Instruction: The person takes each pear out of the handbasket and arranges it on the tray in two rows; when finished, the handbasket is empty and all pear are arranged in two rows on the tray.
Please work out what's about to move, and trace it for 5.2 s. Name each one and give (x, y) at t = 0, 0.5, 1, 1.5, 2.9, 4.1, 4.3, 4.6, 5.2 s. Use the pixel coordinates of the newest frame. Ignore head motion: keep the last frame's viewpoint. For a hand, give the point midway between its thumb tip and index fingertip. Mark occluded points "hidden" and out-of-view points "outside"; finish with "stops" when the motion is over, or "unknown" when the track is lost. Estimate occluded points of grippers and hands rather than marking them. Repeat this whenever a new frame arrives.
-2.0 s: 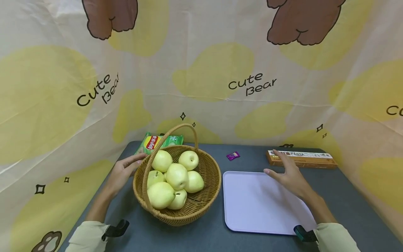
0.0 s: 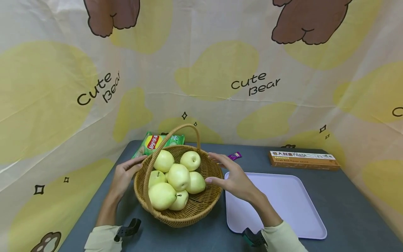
pale yellow-green pear: (178, 177) (178, 177) (178, 177) (178, 177) (179, 177) (181, 178) (183, 178) (190, 177) (212, 173)
right hand: (205, 167) (195, 169) (187, 168) (180, 166) (174, 170) (176, 178) (179, 178) (186, 177) (209, 171)

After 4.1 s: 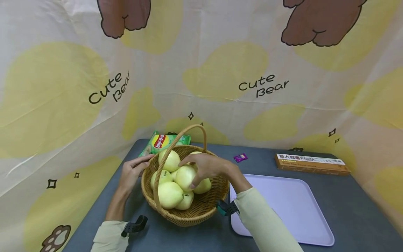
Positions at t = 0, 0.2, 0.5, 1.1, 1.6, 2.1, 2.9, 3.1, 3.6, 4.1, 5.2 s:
pale yellow-green pear: (186, 178) (189, 178) (196, 177) (218, 174) (235, 176) (243, 178) (243, 183) (242, 184) (240, 184) stops
right hand: (182, 178) (185, 177) (192, 176) (215, 172) (232, 174) (241, 176) (241, 182) (239, 183) (239, 183) (239, 183) (241, 177)

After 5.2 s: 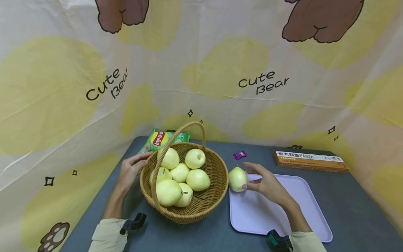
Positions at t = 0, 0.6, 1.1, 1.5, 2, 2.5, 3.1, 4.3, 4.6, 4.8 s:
right hand: (240, 175) (236, 173) (230, 172) (221, 168) (211, 163) (200, 156) (190, 152) (175, 146) (174, 148) (173, 150)

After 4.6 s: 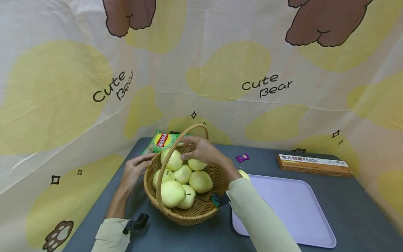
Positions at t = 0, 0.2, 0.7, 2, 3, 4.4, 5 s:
pale yellow-green pear: (172, 160) (172, 160) (172, 160) (172, 158) (189, 159) (233, 170) (248, 175)
right hand: (177, 150) (176, 151) (169, 156) (166, 154) (184, 153) (232, 164) (247, 169)

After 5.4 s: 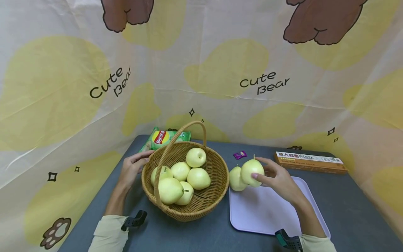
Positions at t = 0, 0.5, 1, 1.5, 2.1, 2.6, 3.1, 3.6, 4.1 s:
pale yellow-green pear: (253, 173) (258, 175) (260, 178) (258, 181) stops
right hand: (252, 167) (257, 168) (259, 172) (256, 176) (257, 177) (256, 178) (258, 177) (261, 173) (260, 168)

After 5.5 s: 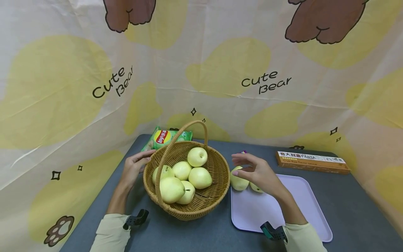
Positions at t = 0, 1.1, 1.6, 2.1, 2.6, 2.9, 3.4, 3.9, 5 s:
right hand: (230, 165) (200, 155) (191, 153) (182, 153) (172, 162) (168, 172) (165, 182) (163, 188) (167, 184)

